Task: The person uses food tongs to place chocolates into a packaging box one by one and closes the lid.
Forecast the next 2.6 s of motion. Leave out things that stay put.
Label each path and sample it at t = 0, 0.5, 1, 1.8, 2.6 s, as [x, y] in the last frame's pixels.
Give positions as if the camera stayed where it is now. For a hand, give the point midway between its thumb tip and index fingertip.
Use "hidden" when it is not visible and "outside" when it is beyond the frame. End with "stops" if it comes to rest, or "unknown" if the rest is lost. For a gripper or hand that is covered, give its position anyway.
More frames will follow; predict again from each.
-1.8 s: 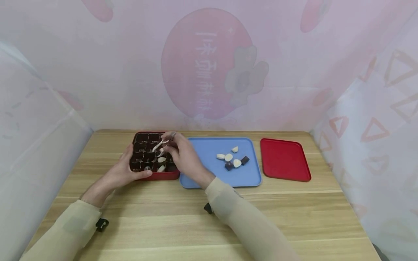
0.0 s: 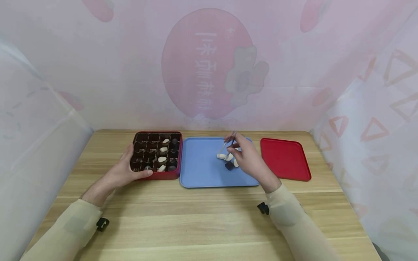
small metal food tongs: [229, 142] [230, 152] [230, 156] [221, 151] [195, 138]
dark chocolate piece: [229, 166] [229, 166] [229, 166] [217, 159] [188, 146]
right hand: [220, 145] [222, 151] [223, 155] [213, 151] [187, 139]

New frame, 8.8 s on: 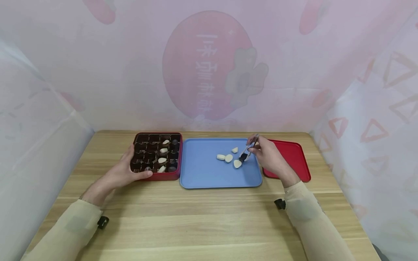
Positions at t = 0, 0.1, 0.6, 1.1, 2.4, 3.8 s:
small metal food tongs: [250, 146] [250, 146] [246, 140] [236, 132] [186, 128] [161, 130]
dark rectangular chocolate: [243, 157] [242, 157] [236, 148] [224, 140] [176, 134] [156, 140]
right hand: [242, 147] [242, 146] [239, 140] [229, 134] [180, 128] [156, 128]

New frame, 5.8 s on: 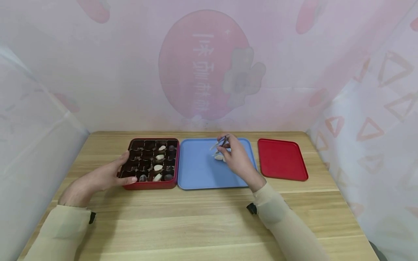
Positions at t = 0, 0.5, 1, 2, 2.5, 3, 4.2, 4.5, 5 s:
small metal food tongs: [220, 144] [224, 149] [223, 149] [206, 143] [188, 141] [172, 141] [147, 139] [147, 139] [154, 138]
oblong white chocolate: [218, 157] [218, 157] [218, 157] [198, 149] [180, 148] [161, 146] [138, 142] [139, 147] [139, 147]
right hand: [212, 143] [217, 147] [216, 148] [198, 142] [181, 141] [165, 143] [140, 141] [139, 139] [147, 140]

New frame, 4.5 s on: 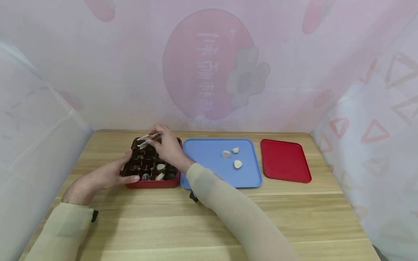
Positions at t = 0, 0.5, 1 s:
small metal food tongs: [150, 138] [157, 138] [170, 136]
right hand: [142, 138] [150, 139] [166, 134]

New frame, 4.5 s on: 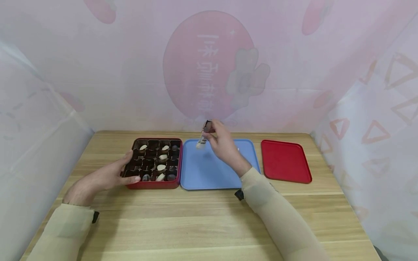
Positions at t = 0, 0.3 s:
small metal food tongs: [204, 134] [194, 133]
rounded white chocolate: [200, 146] [188, 144]
right hand: [198, 133] [187, 132]

